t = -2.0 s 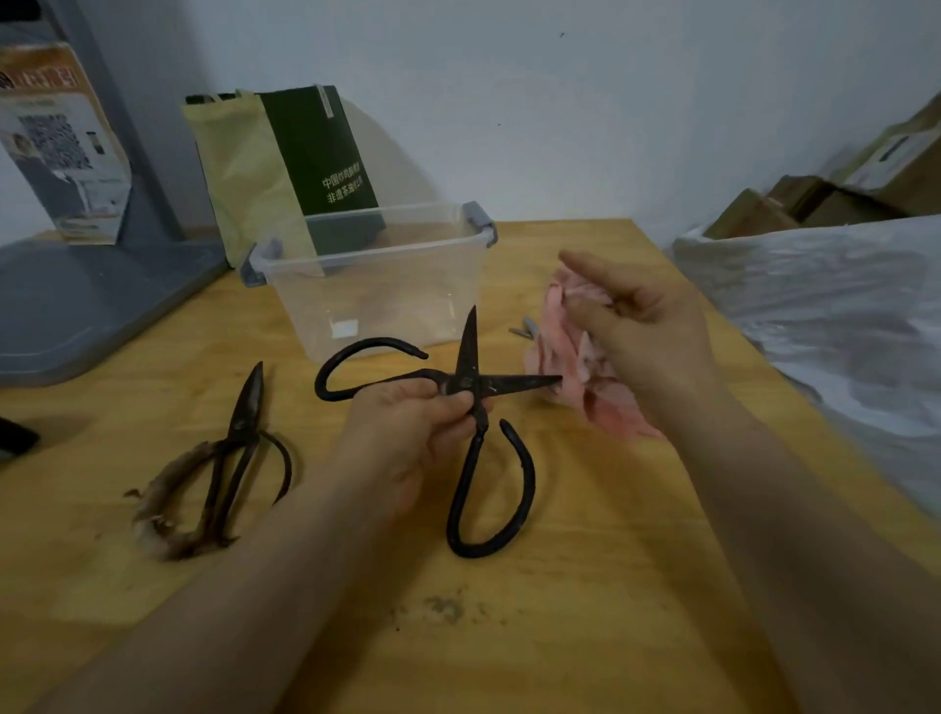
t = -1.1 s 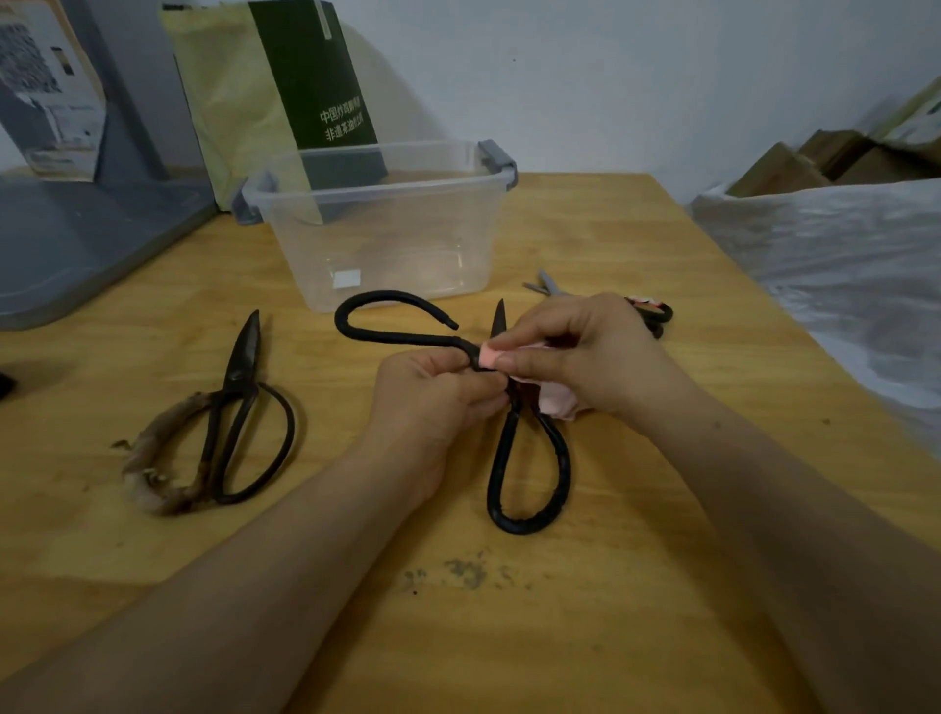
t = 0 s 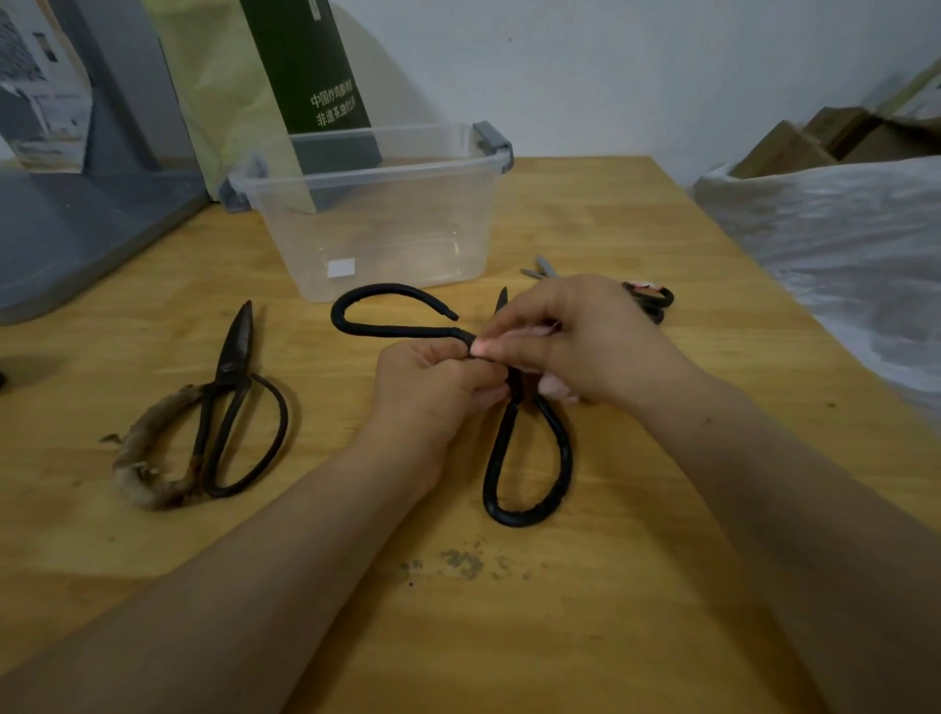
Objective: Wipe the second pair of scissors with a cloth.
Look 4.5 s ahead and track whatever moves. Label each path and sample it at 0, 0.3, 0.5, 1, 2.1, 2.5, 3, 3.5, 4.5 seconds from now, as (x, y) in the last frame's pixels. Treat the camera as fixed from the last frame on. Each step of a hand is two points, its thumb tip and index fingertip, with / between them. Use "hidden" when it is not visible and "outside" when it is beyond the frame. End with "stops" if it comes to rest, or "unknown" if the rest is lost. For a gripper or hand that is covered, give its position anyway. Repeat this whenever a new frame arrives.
large black loop-handled scissors: (507, 372) (495, 353) (490, 354) (489, 352) (481, 349) (487, 345) stops
pink cloth: (551, 384) (533, 368) (552, 373) (545, 373) (535, 376) (634, 354) (524, 345) (562, 347) (569, 379)
right hand: (478, 342)/(481, 340) (482, 318)/(490, 324) (491, 329)/(492, 331) (491, 344)/(495, 343) (481, 332)/(491, 334) (478, 307)/(484, 309) (487, 305)/(492, 307) (526, 291)/(523, 286) (515, 339)/(508, 328)

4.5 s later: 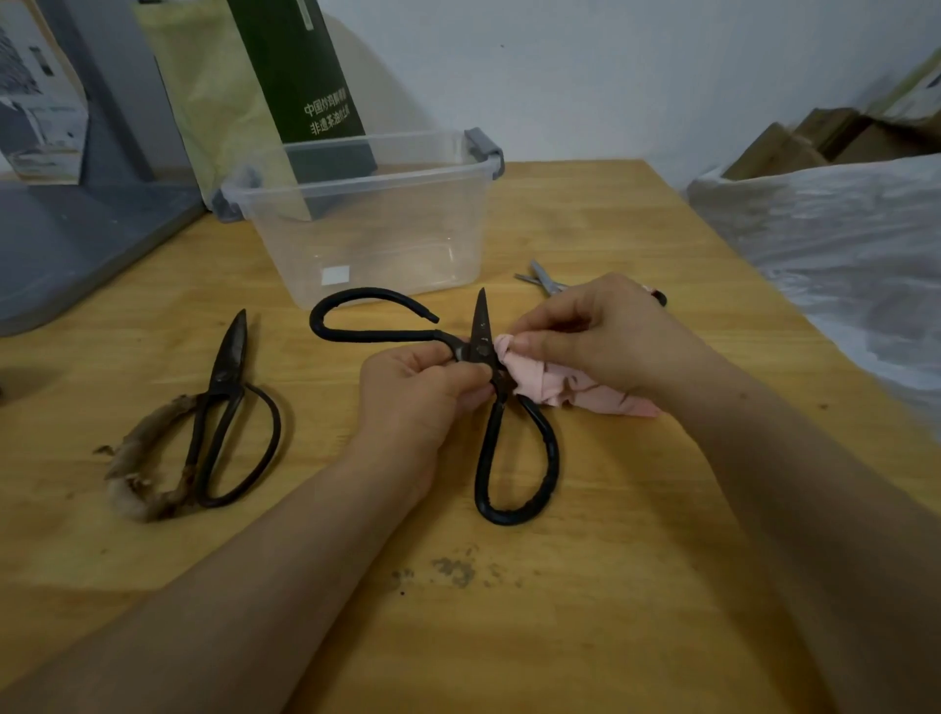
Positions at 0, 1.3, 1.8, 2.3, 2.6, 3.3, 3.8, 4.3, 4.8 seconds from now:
pink cloth: (562, 384) (560, 386) (567, 392) (567, 394) (580, 381) (607, 408) (607, 411) stops
right hand: (507, 345)/(500, 334) (499, 334)/(492, 332) (501, 341)/(489, 332) (500, 343)/(488, 330) (513, 322)/(509, 300) (538, 357)/(522, 353) (540, 364)/(524, 357) (547, 359)/(535, 356) (542, 346)/(528, 343)

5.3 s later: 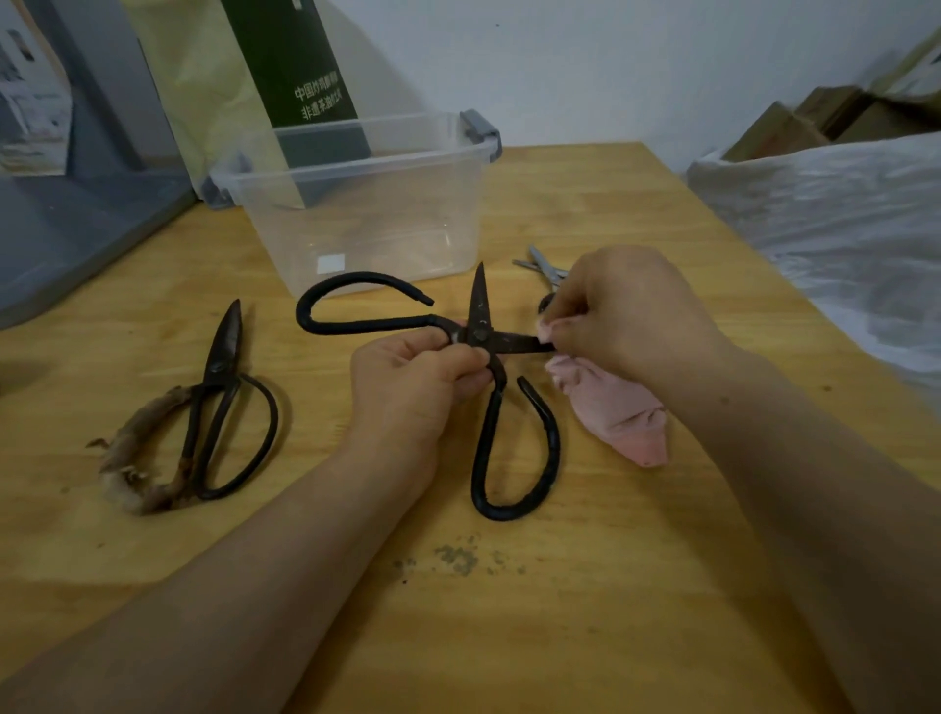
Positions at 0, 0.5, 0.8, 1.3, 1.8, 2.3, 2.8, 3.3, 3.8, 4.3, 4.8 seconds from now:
large black loop-handled scissors: (479, 334) (476, 319) (493, 299) (418, 280) (455, 291) (467, 287) (480, 299) (492, 302) (489, 309) (483, 326) (486, 331)
pink cloth: (606, 400) (625, 355) (614, 341) (639, 340) (601, 305) (628, 328) (598, 342) (605, 343) (579, 362) (583, 370) (575, 376)
left hand: (487, 357)/(488, 347) (482, 342)/(483, 324) (491, 327)/(497, 291) (432, 303)/(436, 273) (462, 313)/(462, 281) (467, 308)/(478, 279) (480, 316)/(492, 285) (490, 318)/(501, 286) (490, 328)/(500, 297) (482, 345)/(490, 328) (489, 351)/(496, 337)
right hand: (537, 326)/(534, 322) (590, 259)/(574, 244) (599, 249)/(610, 251) (641, 269)/(665, 272) (609, 331)/(634, 316) (588, 244)/(608, 252) (529, 292)/(509, 287) (574, 307)/(538, 303) (499, 311)/(495, 321) (507, 326)/(505, 331) (500, 333)/(498, 327)

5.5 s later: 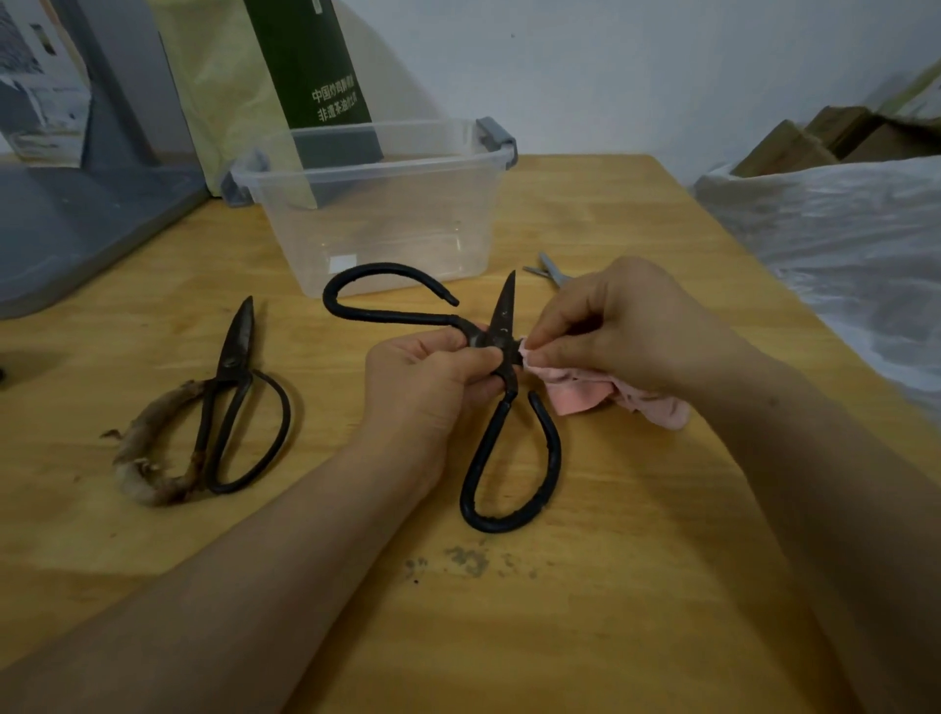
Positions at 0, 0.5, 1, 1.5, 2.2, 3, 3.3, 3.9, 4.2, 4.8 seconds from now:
pink cloth: (591, 389) (602, 388) (606, 394) (602, 398) (603, 402) (617, 408) (614, 360) (618, 381) (623, 377) (629, 384)
left hand: (498, 358)/(507, 345) (495, 358)/(501, 352) (498, 357)/(506, 351) (499, 360)/(506, 350) (500, 360)/(504, 361) (496, 358)/(504, 356) (498, 353)/(506, 344) (510, 348)/(522, 322) (512, 348)/(520, 324) (500, 356)/(504, 342)
right hand: (521, 358)/(521, 349) (534, 347)/(527, 348) (544, 362)/(540, 363) (539, 374)/(535, 376) (539, 372)/(534, 367) (554, 380)/(554, 373) (561, 294)/(563, 294) (530, 344)/(535, 332) (558, 346)/(541, 328) (554, 355)/(559, 345)

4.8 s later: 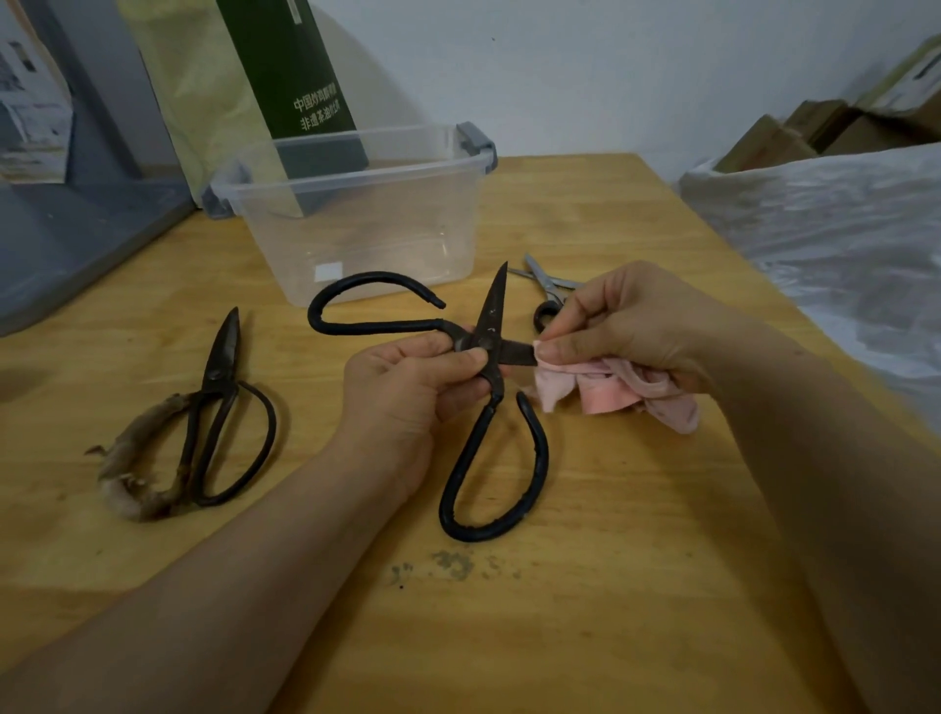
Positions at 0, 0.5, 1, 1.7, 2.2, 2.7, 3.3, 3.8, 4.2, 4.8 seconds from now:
large black loop-handled scissors: (485, 342) (479, 336) (478, 335) (477, 337) (491, 338) (489, 328) (498, 331) stops
pink cloth: (610, 383) (609, 382) (601, 381) (624, 386) (643, 333) (564, 350) (576, 372) (561, 366) (562, 352) (558, 337)
left hand: (483, 359)/(487, 346) (479, 354)/(483, 339) (476, 348)/(477, 335) (476, 353)/(473, 336) (489, 354)/(495, 338) (487, 342)/(496, 325) (500, 343)/(510, 315) (499, 344)/(506, 318) (505, 353)/(517, 328) (503, 350)/(517, 337)
right hand: (536, 357)/(541, 347) (529, 354)/(532, 343) (524, 345)/(527, 338) (547, 352)/(550, 336) (597, 231)/(605, 231) (534, 301)/(515, 297) (505, 323)/(523, 302) (499, 285)/(539, 286) (498, 284)/(532, 281) (505, 279)/(521, 271)

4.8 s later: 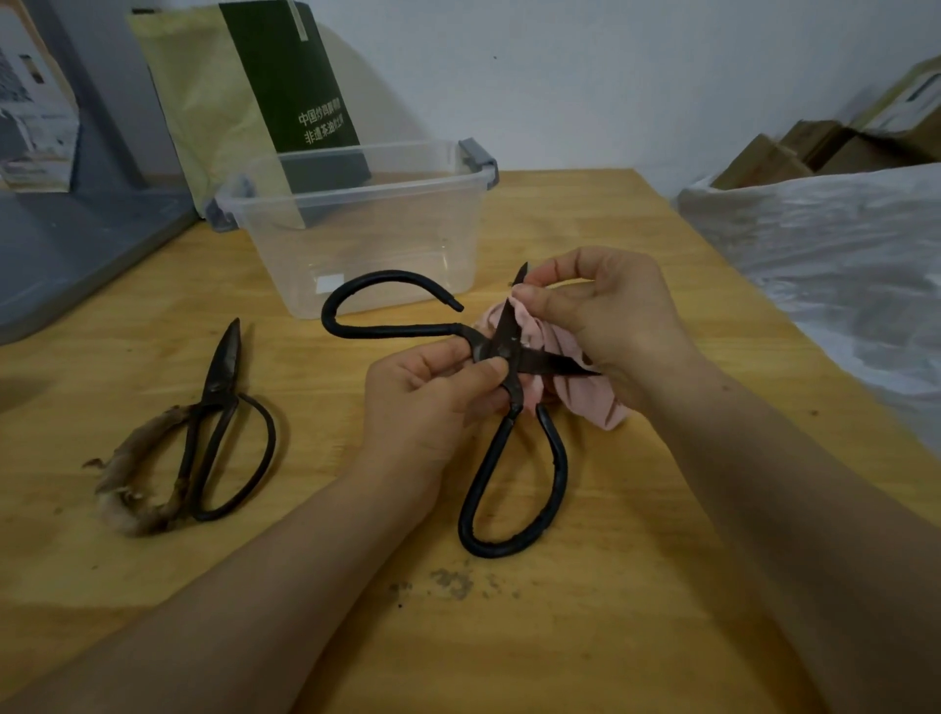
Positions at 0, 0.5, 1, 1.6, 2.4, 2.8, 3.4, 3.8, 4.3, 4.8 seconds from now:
large black loop-handled scissors: (504, 350) (503, 353) (501, 352) (502, 353) (509, 354) (511, 353) (524, 364) (518, 361) (520, 362) (497, 351)
pink cloth: (559, 353) (576, 388) (572, 365) (543, 358) (562, 357) (564, 355) (567, 338) (566, 354) (601, 319) (577, 373)
left hand: (504, 366)/(518, 353) (506, 366)/(518, 353) (503, 365)/(512, 348) (506, 367)/(516, 345) (512, 367)/(522, 348) (513, 368)/(522, 349) (526, 380)/(537, 361) (521, 379)/(531, 361) (522, 376)/(532, 358) (502, 364)/(513, 345)
right hand: (506, 295)/(522, 288) (506, 347)/(520, 323) (513, 313)/(528, 300) (506, 293)/(510, 295) (507, 326)/(542, 301) (511, 325)/(537, 304) (531, 296)/(570, 284) (524, 324)/(550, 305) (582, 263)/(605, 245) (503, 336)/(502, 329)

